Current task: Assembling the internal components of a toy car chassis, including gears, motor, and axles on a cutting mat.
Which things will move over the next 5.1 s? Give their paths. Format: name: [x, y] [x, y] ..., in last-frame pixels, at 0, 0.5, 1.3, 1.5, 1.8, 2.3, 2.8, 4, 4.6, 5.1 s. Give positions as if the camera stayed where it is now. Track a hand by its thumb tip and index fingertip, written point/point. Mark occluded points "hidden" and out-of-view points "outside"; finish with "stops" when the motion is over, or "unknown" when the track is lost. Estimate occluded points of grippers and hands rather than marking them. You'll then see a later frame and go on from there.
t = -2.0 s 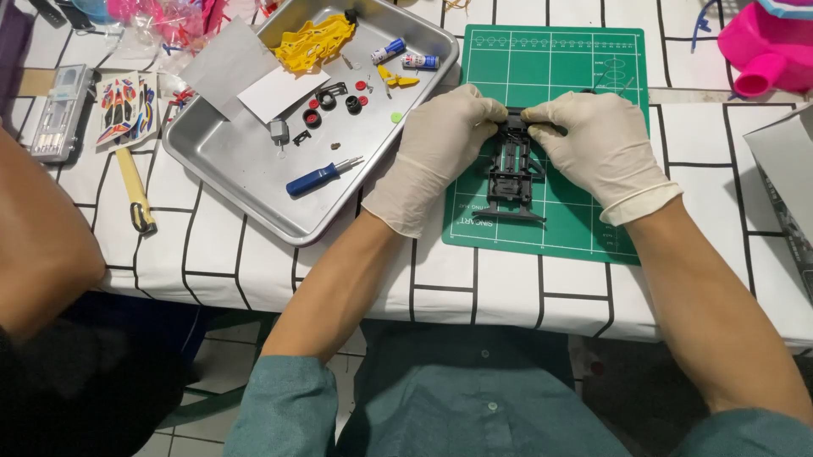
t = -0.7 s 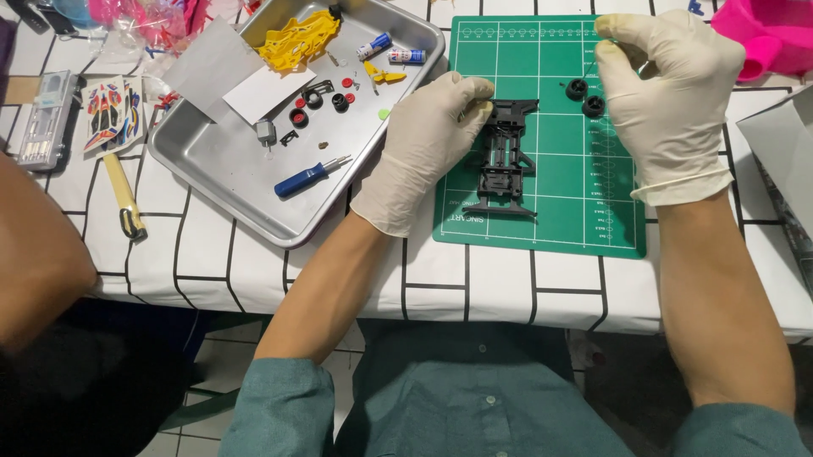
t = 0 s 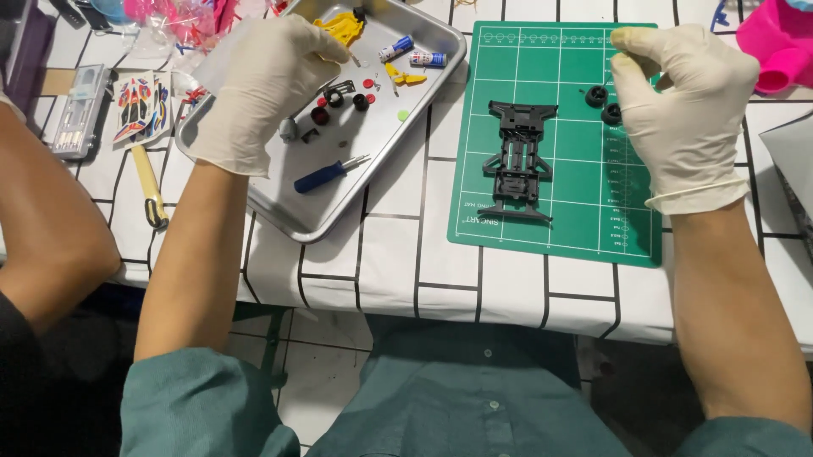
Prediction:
small metal battery terminal: [377, 74] [384, 70] [394, 63] [432, 85] [511, 130] [523, 138] [532, 131] [515, 180] stops
left hand: [331, 68]/[344, 58] [373, 82]/[379, 76] [396, 64]/[388, 70] [454, 99]/[456, 96] [493, 139]/[496, 142] [514, 127]/[514, 130] [519, 125]/[524, 122] [506, 162]/[512, 104] [510, 162]/[507, 107] [508, 162]/[506, 109]
right hand: [621, 48]/[618, 29] [630, 47]/[625, 31] [622, 49]/[614, 37] [548, 94]/[543, 84] [518, 137]/[526, 107] [524, 134]/[537, 114] [532, 132]/[544, 114] [523, 179]/[516, 175] [531, 179]/[526, 171] [530, 172]/[524, 167]

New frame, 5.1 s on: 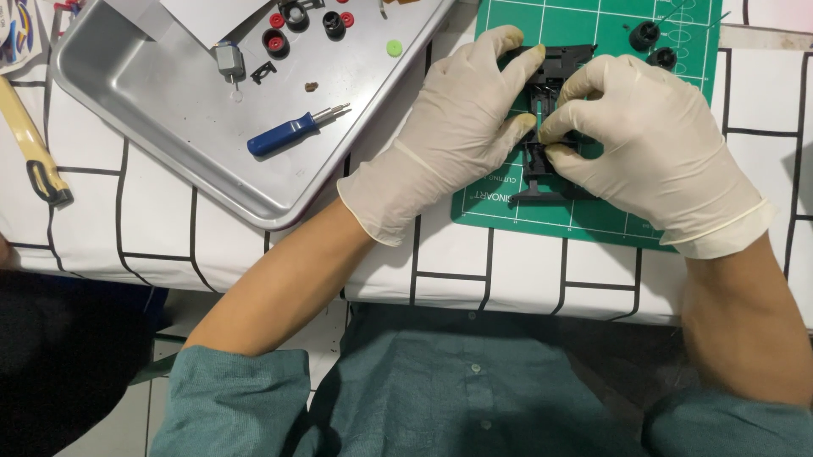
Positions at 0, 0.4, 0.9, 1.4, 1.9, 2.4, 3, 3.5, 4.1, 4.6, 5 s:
right hand: [558, 137]/[552, 131] [558, 132]/[551, 123] [551, 142]/[554, 140] [552, 137]/[555, 143] [564, 123]/[563, 117] [550, 145]/[555, 126] [551, 151]/[550, 132] [560, 146]/[553, 138] [559, 141]/[557, 134] stops

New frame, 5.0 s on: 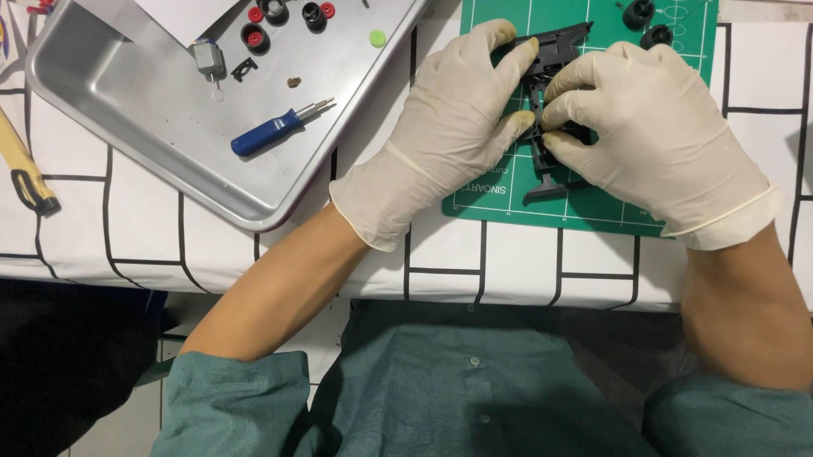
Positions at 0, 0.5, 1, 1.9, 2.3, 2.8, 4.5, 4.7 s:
black toy car chassis: [537, 113] [540, 113] [546, 111] [544, 112] [545, 112] [545, 112] [562, 120] [562, 120]
left hand: [525, 114]/[529, 39] [525, 116]/[532, 40] [529, 118]/[529, 41] [530, 119]/[531, 39] [530, 117]/[531, 39] [531, 118]/[532, 38] outside outside
right hand: [550, 126]/[553, 120] [552, 131]/[553, 118] [558, 126]/[564, 119] [567, 127]/[561, 113] [567, 129]/[563, 122] [570, 126]/[563, 114] [626, 61]/outside [606, 76]/outside

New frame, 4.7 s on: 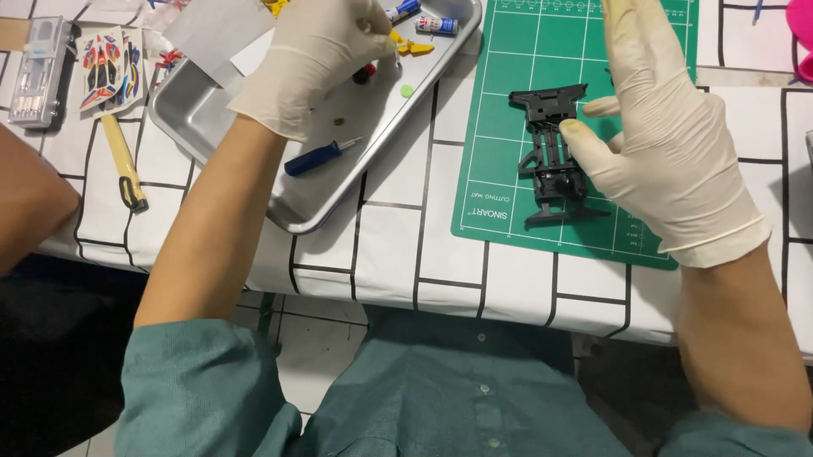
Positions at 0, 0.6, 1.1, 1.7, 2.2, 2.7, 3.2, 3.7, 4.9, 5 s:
small metal battery terminal: [398, 62] [441, 60] [498, 57] [572, 85] [564, 87] [567, 88] [599, 84] [583, 71] [563, 169] [559, 170]
left hand: [382, 47]/[386, 41] [383, 53]/[401, 23] [494, 57]/[507, 37] [561, 87]/[572, 64] [550, 83]/[560, 71] [553, 85]/[567, 62] [552, 80]/[548, 66] [562, 98]/[566, 82] [555, 136]/[558, 78] [552, 139]/[556, 80]
right hand: [576, 119]/[603, 1] [570, 122]/[571, 34] [568, 98]/[575, 73] [582, 77]/[595, 73] [576, 83]/[594, 76] [581, 75]/[595, 74] [586, 78]/[605, 73] [599, 68]/[601, 57] [580, 167]/[579, 170] [574, 169]/[572, 171]

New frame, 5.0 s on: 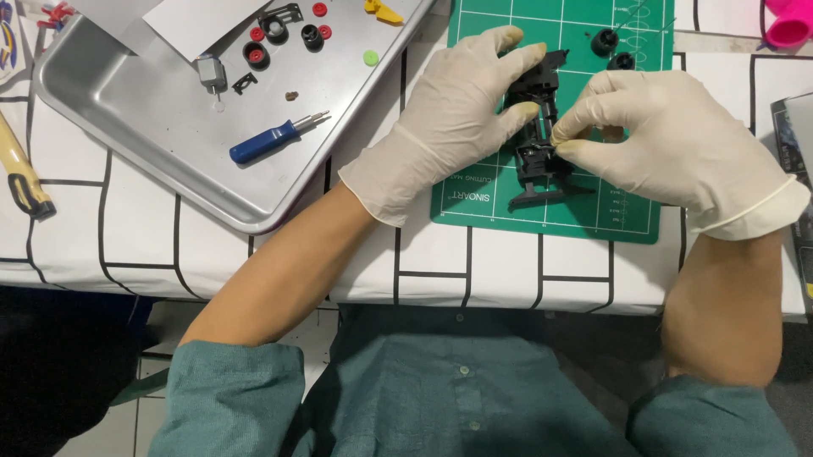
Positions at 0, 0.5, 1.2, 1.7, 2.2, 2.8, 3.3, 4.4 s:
small metal battery terminal: [547, 147] [542, 148] [541, 147] [540, 149] [539, 153] [542, 157] [538, 163] [538, 153]
right hand: [564, 146]/[561, 148] [562, 146]/[557, 146] [562, 146]/[559, 146] [560, 143]/[561, 144] [561, 151]/[556, 153] [569, 157]/[556, 155] [557, 161]/[555, 158] [550, 148]/[553, 137]

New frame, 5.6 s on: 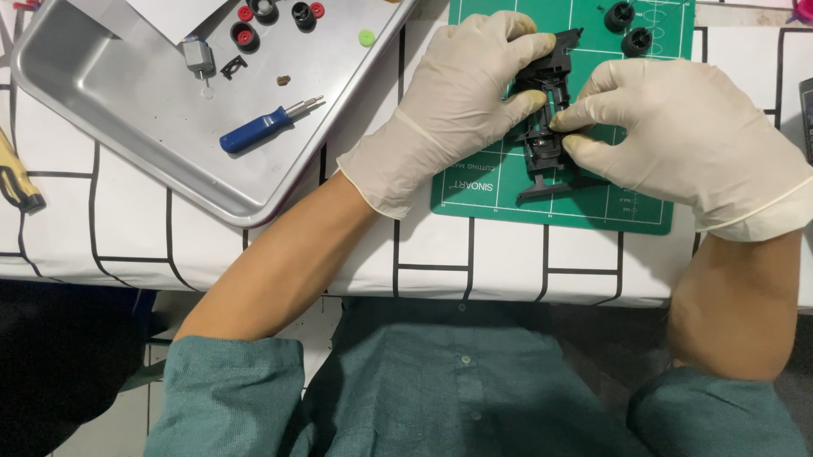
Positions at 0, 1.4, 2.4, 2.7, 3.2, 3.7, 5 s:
black toy car chassis: [544, 118] [550, 118] [553, 113] [556, 111] [610, 121] stops
small metal battery terminal: [551, 135] hidden hidden [569, 125] stops
left hand: [541, 102]/[551, 38] [540, 102]/[551, 37] [539, 99]/[553, 35] [540, 92]/[554, 31] [593, 76]/outside [603, 73]/outside outside
right hand: [574, 136]/[567, 123] [578, 117]/[566, 113] [590, 117]/[564, 112] [663, 2]/[631, 5] [756, 2]/outside [632, 151]/outside outside

